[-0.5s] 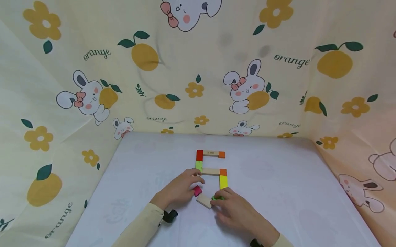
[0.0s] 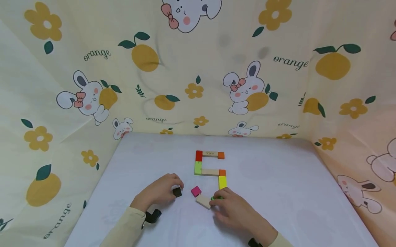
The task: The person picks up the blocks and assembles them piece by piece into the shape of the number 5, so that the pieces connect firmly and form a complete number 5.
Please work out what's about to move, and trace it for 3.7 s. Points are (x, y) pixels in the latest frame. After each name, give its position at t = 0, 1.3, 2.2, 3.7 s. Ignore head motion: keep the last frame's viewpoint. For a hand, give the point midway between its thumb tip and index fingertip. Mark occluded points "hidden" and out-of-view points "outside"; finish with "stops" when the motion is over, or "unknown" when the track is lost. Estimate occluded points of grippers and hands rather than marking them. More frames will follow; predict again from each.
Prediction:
small black cube block: (177, 192) (194, 180) (194, 183) (195, 185)
left hand: (182, 194) (198, 182) (199, 184) (204, 190)

